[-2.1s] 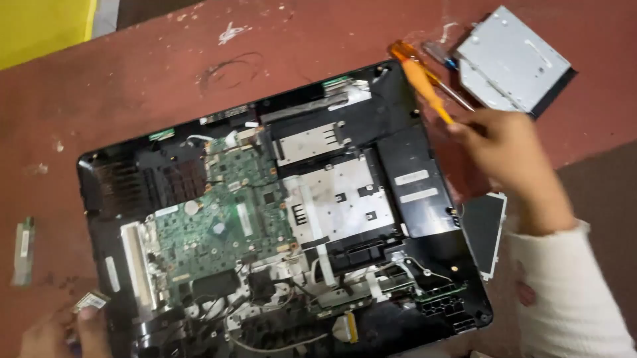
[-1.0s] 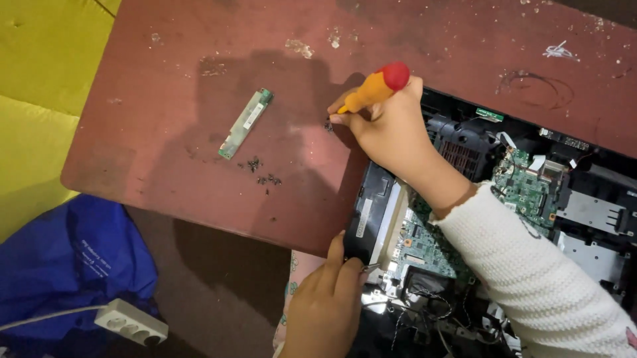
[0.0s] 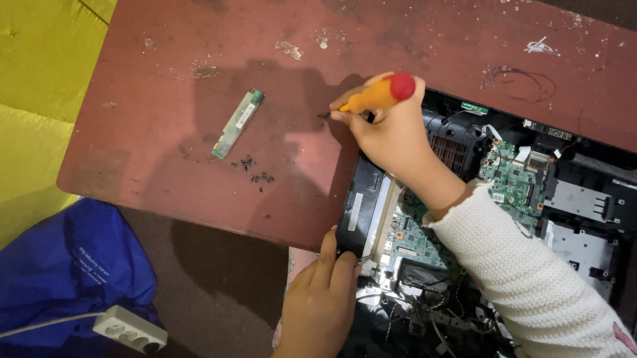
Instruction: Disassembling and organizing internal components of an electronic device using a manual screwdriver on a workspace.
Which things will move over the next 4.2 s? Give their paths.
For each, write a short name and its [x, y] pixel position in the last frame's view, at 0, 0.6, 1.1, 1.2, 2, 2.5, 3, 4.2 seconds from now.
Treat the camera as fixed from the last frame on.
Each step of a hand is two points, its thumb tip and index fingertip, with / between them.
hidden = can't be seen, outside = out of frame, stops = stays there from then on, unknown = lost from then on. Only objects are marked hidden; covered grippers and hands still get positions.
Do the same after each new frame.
orange screwdriver with red cap: [372, 96] [365, 97] [374, 99] [381, 88] outside outside outside outside
small wireless card with white label: [364, 260] [364, 263] [365, 262] [366, 264] [521, 198] [528, 177] [541, 186] [545, 189]
left hand: [355, 263]/[350, 258] [356, 266]/[351, 260] [357, 268]/[351, 263] [358, 269]/[353, 263] [518, 202]/[537, 164] [519, 181]/[530, 170] [523, 194]/[541, 176] [512, 189]/[560, 180]
right hand: [335, 113]/[333, 98] [331, 123]/[368, 147] [341, 118]/[336, 118] [339, 121]/[375, 137] [601, 215]/[606, 216] [592, 217]/[596, 213] [585, 218]/[584, 218] [579, 215]/[577, 214]

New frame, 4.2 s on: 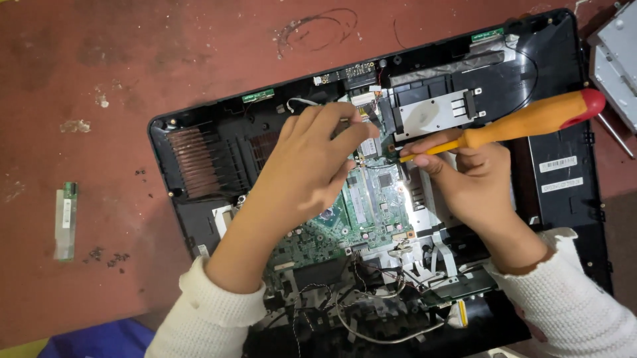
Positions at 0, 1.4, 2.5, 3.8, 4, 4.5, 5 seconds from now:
orange screwdriver with red cap: [503, 129] [508, 142] [437, 99] [401, 134] [395, 119] [375, 117] [396, 101]
left hand: [341, 160]/[370, 134] [382, 168]/[383, 161] [351, 137]/[352, 141] [350, 141]/[354, 140] [352, 157]/[353, 146] [356, 163]/[352, 154] [357, 158]/[355, 150]
right hand: [414, 155]/[415, 152] [411, 154]/[413, 155] [376, 141]/[375, 147] [365, 159]/[380, 162] [357, 156]/[372, 149] [354, 159]/[365, 155] [371, 137]/[358, 138]

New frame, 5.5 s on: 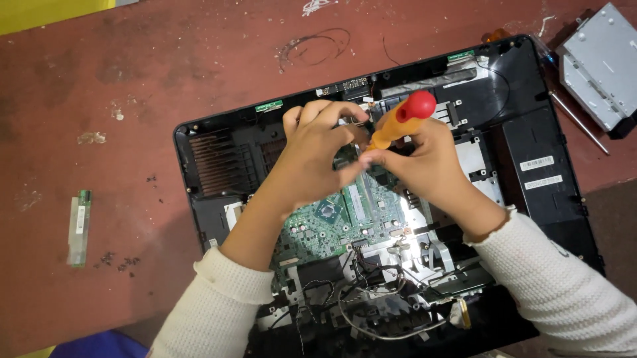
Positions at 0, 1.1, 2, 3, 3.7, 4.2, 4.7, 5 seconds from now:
orange screwdriver with red cap: [393, 126] [373, 131] [393, 113] [383, 115] [380, 123] [377, 141] [387, 132] [399, 137]
left hand: [367, 167]/[363, 151] [356, 153]/[361, 157] [364, 144]/[367, 159] [358, 148]/[368, 145] [362, 152]/[367, 147] [362, 157]/[368, 156] [377, 146]/[387, 144] [375, 147]/[392, 136]
right hand: [359, 158]/[371, 136] [379, 148]/[372, 113] [435, 117]/[441, 55] [428, 78]/[389, 64] [393, 125]/[395, 68] [374, 127]/[388, 113] [381, 107]/[446, 123] [433, 144]/[403, 100]

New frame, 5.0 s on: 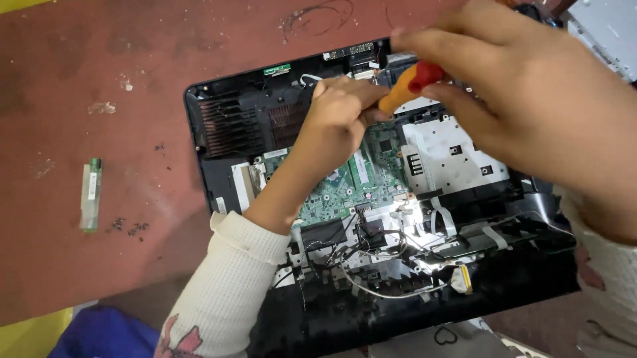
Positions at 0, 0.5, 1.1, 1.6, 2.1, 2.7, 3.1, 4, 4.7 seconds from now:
orange screwdriver with red cap: [401, 92] [396, 93] [334, 32] [334, 42] [332, 47] [332, 48] [333, 48] [379, 47] [431, 69]
left hand: [378, 111]/[394, 99] [373, 111]/[377, 123] [341, 69]/[349, 78] [338, 67]/[347, 81] [337, 66]/[346, 81] [337, 67]/[345, 79] [337, 66]/[346, 80] [366, 82]/[369, 94] [335, 132]/[341, 122]
right hand: [433, 85]/[405, 38] [393, 85]/[453, 83] [373, 131]/[373, 127] [374, 128]/[365, 116] [373, 127]/[367, 119] [372, 128]/[364, 118] [371, 124]/[368, 120] [373, 130]/[375, 132] [410, 85]/[399, 87]

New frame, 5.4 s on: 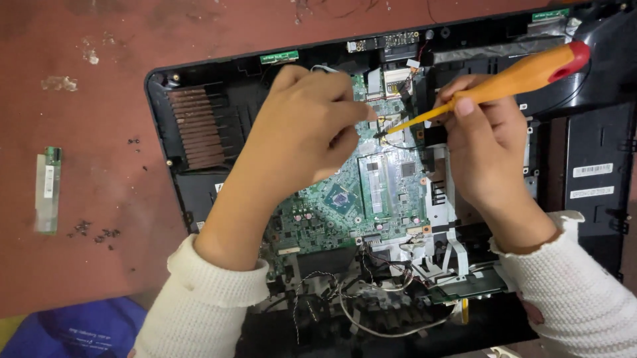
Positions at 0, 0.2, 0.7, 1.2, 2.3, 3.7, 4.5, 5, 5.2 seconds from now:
orange screwdriver with red cap: [490, 91] [486, 89] [485, 89] [492, 86] [509, 79] stops
left hand: [344, 116]/[373, 118] [356, 106]/[358, 118] [351, 114]/[361, 117] [335, 123]/[377, 114] [345, 117]/[369, 121] [352, 116]/[377, 118] [357, 106]/[364, 118] [355, 102]/[365, 120] [356, 97]/[365, 120]
right hand: [462, 101]/[450, 95] [454, 101]/[441, 96] [454, 100]/[442, 97] [462, 99]/[453, 93] [481, 85]/[469, 81] [479, 86]/[466, 81] [483, 85]/[468, 80] [486, 83]/[469, 79] [489, 82]/[471, 78]

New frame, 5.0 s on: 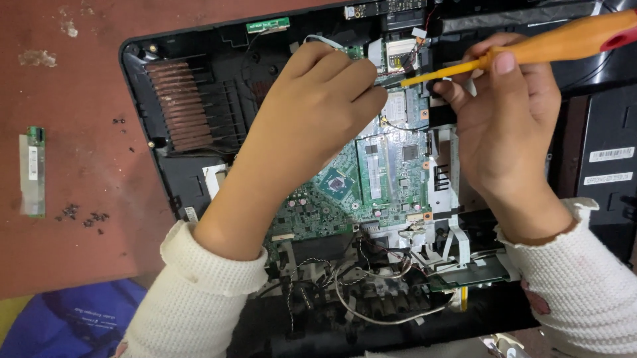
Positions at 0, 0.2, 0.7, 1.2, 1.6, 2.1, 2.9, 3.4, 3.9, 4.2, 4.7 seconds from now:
orange screwdriver with red cap: [532, 51] [532, 50] [534, 49] [532, 50] [536, 53] [538, 54] [527, 60] [550, 33] [636, 183] [373, 329] [352, 350]
left hand: [354, 81]/[365, 102] [356, 76]/[365, 101] [355, 74]/[363, 98] [358, 76]/[360, 109] [398, 100]/[374, 116] [344, 89]/[370, 104] [378, 81]/[370, 94] [378, 110]/[380, 96] [371, 86]/[375, 96] [334, 85]/[361, 92] [299, 142]/[361, 113]
right hand: [503, 59]/[484, 54] [507, 58]/[487, 54] [506, 57]/[485, 53] [505, 59]/[485, 54] [511, 56]/[489, 57] [507, 65]/[487, 60] [486, 72]/[474, 68] [521, 52]/[492, 43] [624, 218]/outside [415, 341]/[409, 329] [368, 348]/[359, 337]

